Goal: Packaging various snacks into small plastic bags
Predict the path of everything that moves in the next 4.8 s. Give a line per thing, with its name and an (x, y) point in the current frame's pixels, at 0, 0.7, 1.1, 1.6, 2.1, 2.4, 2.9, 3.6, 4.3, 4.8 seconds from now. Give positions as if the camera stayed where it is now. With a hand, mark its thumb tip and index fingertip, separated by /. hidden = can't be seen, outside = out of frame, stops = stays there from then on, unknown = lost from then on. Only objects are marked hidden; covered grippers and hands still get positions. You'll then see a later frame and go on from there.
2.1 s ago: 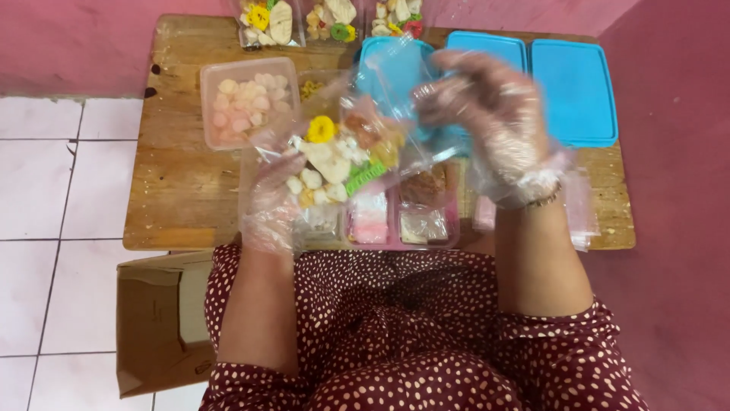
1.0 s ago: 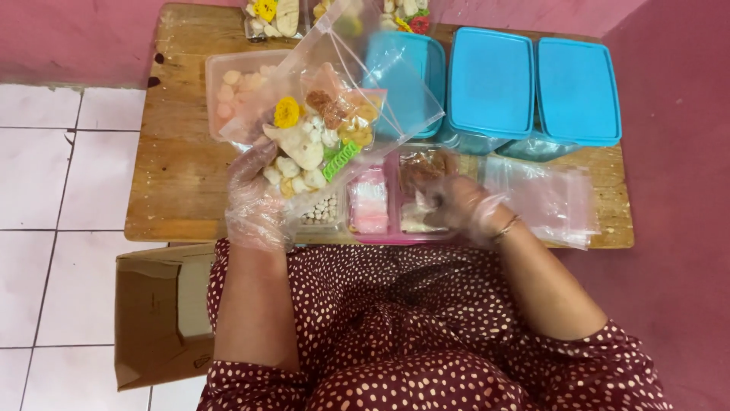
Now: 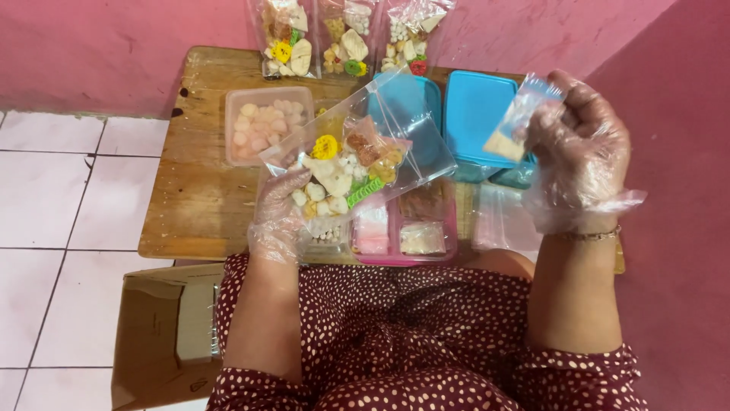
clear zip bag of mixed snacks: (359, 154) (357, 162) (361, 169) (362, 165) (366, 157) (383, 186) (366, 207) (366, 217) (365, 242) (369, 228)
small sachet of pale seasoning: (520, 119) (432, 144) (411, 179) (401, 180) (403, 172) (421, 185) (391, 199) (397, 220) (402, 239) hidden
left hand: (309, 174)/(315, 142) (321, 169)/(324, 142) (321, 177)/(325, 148) (323, 171)/(330, 142) (316, 178)/(329, 144) (304, 215)/(330, 183) (376, 231)/(379, 199) (376, 225)/(379, 205) (383, 229)/(388, 212) (386, 214)/(393, 202)
right hand: (534, 113)/(551, 86) (452, 133)/(450, 122) (424, 161)/(407, 149) (430, 164)/(421, 134) (433, 163)/(428, 153) (441, 166)/(430, 165) (407, 182)/(409, 153) (385, 208)/(380, 197) (385, 213)/(363, 198) (389, 216)/(390, 200)

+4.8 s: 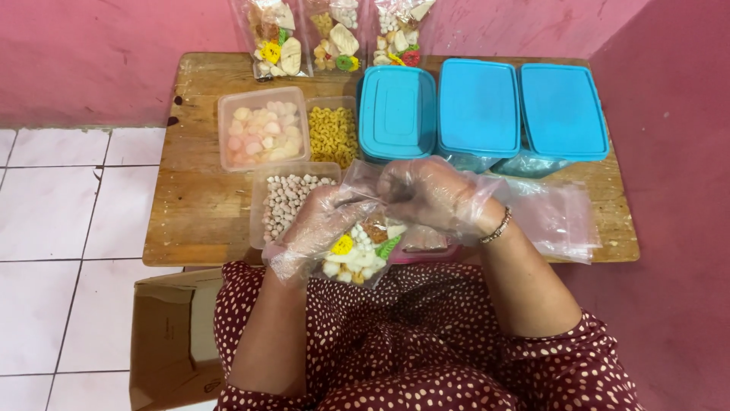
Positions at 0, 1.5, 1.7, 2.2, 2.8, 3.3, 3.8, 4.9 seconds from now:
left hand: (380, 216)/(387, 203) (366, 198)/(372, 189) (368, 201)/(372, 194) (370, 204)/(369, 201) (371, 210)/(371, 215) (331, 179)/(333, 180) (365, 198)/(358, 180) (364, 210)/(369, 197)
right hand: (384, 217)/(385, 201) (389, 205)/(377, 203) (390, 210)/(382, 207) (378, 211)/(373, 213) (376, 214)/(370, 215) (395, 194)/(391, 192) (389, 197)/(389, 190) (379, 206)/(377, 197)

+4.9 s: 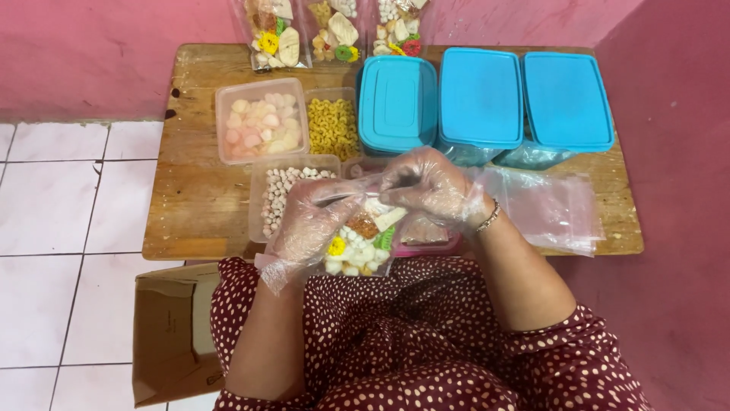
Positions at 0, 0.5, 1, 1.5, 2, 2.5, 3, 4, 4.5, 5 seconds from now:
clear zip bag of mixed snacks: (363, 225) (362, 227) (366, 233) (363, 213) (366, 223) (360, 214) (364, 205) (368, 229) (369, 222) (367, 219)
small sachet of pale seasoning: (387, 213) (386, 222) (398, 221) (388, 206) (388, 204) (388, 202) (387, 201) (399, 240) (397, 222) (399, 220)
left hand: (364, 205)/(369, 191) (373, 204)/(368, 204) (378, 208)/(379, 189) (373, 219)/(371, 198) (372, 200)/(374, 189) (358, 174)/(364, 186) (365, 214)/(361, 188) (383, 210)/(392, 219) (367, 193)/(379, 196) (362, 187)/(379, 192)
right hand: (380, 201)/(378, 191) (378, 204)/(376, 198) (386, 206)/(378, 199) (390, 169)/(397, 155) (379, 184)/(382, 172) (389, 165)/(398, 169) (397, 169)/(399, 167) (398, 209)/(383, 204) (399, 200)/(398, 171) (398, 204)/(385, 198)

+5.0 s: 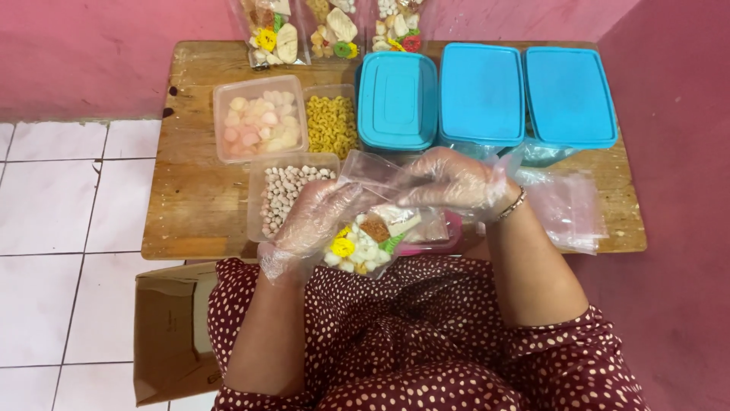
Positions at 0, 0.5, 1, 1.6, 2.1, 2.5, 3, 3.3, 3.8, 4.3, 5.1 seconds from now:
clear zip bag of mixed snacks: (367, 217) (364, 219) (362, 221) (359, 222) (359, 224) (363, 222) (358, 214) (356, 210) (354, 206) (349, 200) (317, 147)
small sachet of pale seasoning: (399, 218) (395, 218) (389, 216) (394, 218) (390, 223) (390, 224) (385, 215) (383, 210) (377, 201) (359, 179) hidden
left hand: (362, 184)/(379, 190) (346, 184)/(359, 192) (374, 198)/(379, 189) (359, 196)/(355, 187) (360, 196)/(359, 194) (360, 191)/(359, 191) (351, 181)/(346, 184) (346, 178)/(337, 181) (321, 165)/(309, 173) (299, 148)/(299, 164) (293, 146)/(295, 136)
right hand: (398, 201)/(385, 195) (389, 205)/(383, 199) (385, 201)/(383, 200) (383, 200)/(379, 195) (373, 195)/(373, 198) (365, 200)/(362, 197) (382, 201)/(379, 197) (382, 195)/(378, 189) (389, 184)/(386, 181) (380, 176)/(376, 171) (295, 261)/(290, 193)

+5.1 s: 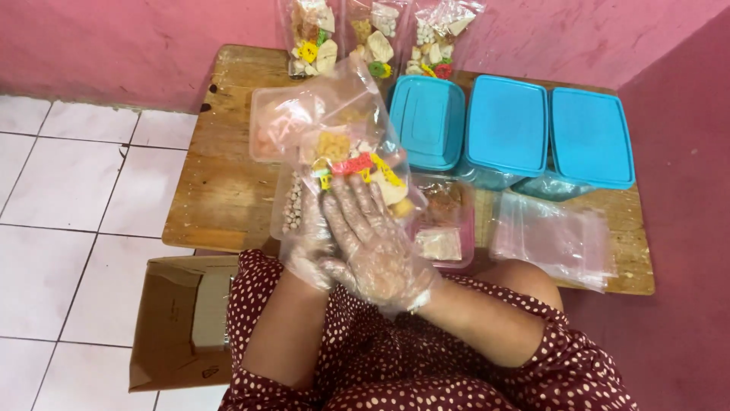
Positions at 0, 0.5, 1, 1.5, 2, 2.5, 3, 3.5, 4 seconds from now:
clear zip bag of mixed snacks: (348, 154) (366, 186) (361, 191) (355, 164) (351, 172) (357, 175) (364, 175) (373, 180) (384, 168)
left hand: (324, 151)/(324, 143) (322, 147)/(357, 142) (384, 219)/(368, 178) (359, 191)/(344, 167) (366, 192)/(348, 161) (369, 188)/(356, 166) (365, 198)/(353, 171) (363, 168)/(362, 175) (375, 177)/(352, 127)
right hand: (317, 259)/(322, 194) (405, 140)/(427, 105) (378, 181)/(412, 152) (371, 185)/(383, 158) (389, 164)/(384, 165) (383, 160)/(376, 162) (389, 172)/(385, 168) (374, 192)/(376, 167) (392, 181)/(390, 146)

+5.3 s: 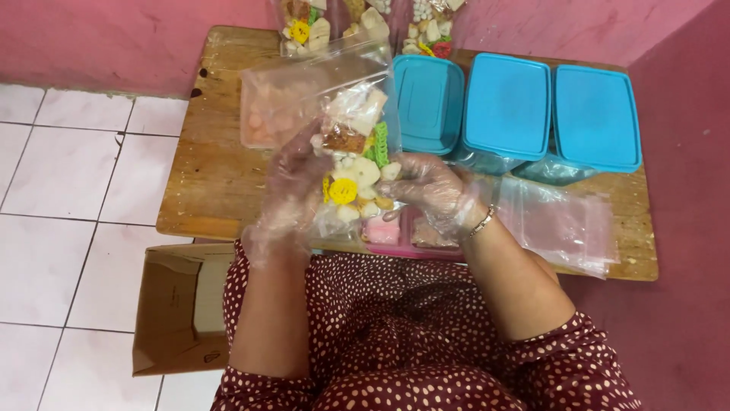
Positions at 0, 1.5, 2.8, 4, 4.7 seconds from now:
clear zip bag of mixed snacks: (351, 143) (387, 164) (358, 153) (360, 164) (333, 158)
small sachet of pale seasoning: (362, 110) (408, 141) hidden hidden hidden
left hand: (336, 159)/(331, 116) (385, 185)/(391, 164) (349, 176)/(359, 162) (359, 209)/(359, 168) (306, 164)/(309, 143)
right hand: (376, 189)/(374, 168) (418, 175)/(418, 165) (380, 208)/(374, 172) (388, 233)/(389, 191) (366, 202)/(369, 175)

